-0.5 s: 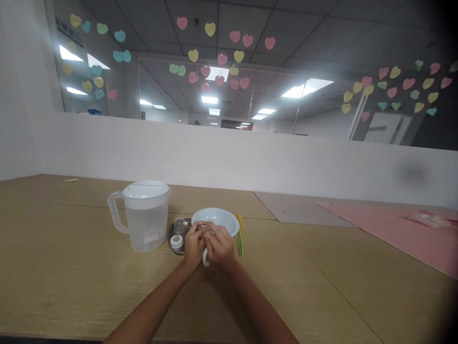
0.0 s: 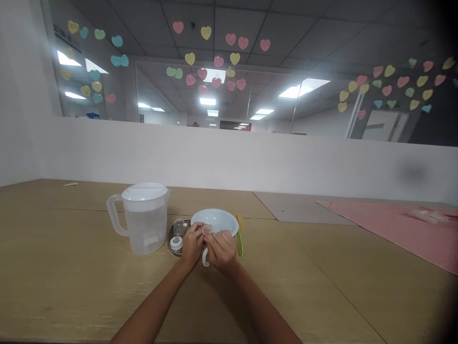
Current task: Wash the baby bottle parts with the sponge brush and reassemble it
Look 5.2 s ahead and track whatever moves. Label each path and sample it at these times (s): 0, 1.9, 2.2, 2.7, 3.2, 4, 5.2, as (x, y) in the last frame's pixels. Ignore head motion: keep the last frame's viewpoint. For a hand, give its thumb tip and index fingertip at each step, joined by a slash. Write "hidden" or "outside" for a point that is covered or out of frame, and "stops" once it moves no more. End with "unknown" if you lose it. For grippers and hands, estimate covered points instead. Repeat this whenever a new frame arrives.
clear silicone nipple with straw: hidden (215, 213) (213, 200) (217, 234) (216, 238) (216, 238) hidden
white screw collar ring: (176, 243) (176, 243) (176, 243) (176, 243) (177, 243) (179, 243) (220, 231)
left hand: (205, 230)/(211, 228) (217, 211)/(217, 218) (217, 203)/(218, 205) (220, 230)/(223, 231) (199, 224)/(210, 218) (179, 239)/(183, 235) (212, 216)/(207, 207)
right hand: (208, 238)/(203, 232) (238, 224)/(234, 222) (234, 224)/(230, 226) (234, 224)/(230, 226) (234, 224)/(230, 226) (239, 222)/(234, 220) (209, 231)/(212, 217)

